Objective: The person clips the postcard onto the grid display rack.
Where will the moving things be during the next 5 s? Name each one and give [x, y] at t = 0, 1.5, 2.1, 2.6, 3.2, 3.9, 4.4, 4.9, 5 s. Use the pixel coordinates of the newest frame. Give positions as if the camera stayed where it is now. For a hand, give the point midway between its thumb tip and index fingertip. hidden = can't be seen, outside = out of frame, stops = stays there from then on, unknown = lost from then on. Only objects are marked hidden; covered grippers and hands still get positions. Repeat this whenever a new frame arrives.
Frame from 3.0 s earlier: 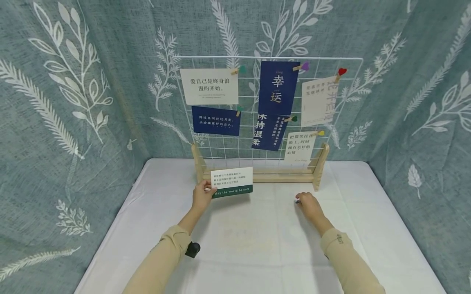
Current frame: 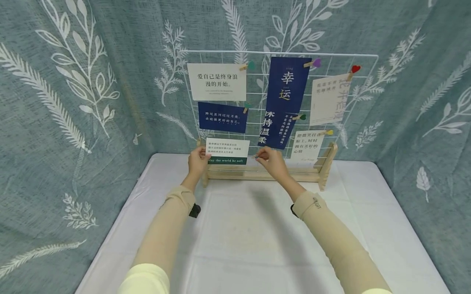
wooden clip with blue heart: [257, 156] [248, 143] stops
left hand: [202, 152] [203, 151] [204, 150] [203, 150] [202, 149] [200, 149] [204, 151] [211, 157] [212, 159]
right hand: [247, 157] [240, 139] [239, 139] [239, 140] [240, 141] [242, 146] [247, 151] [254, 157] [256, 157]

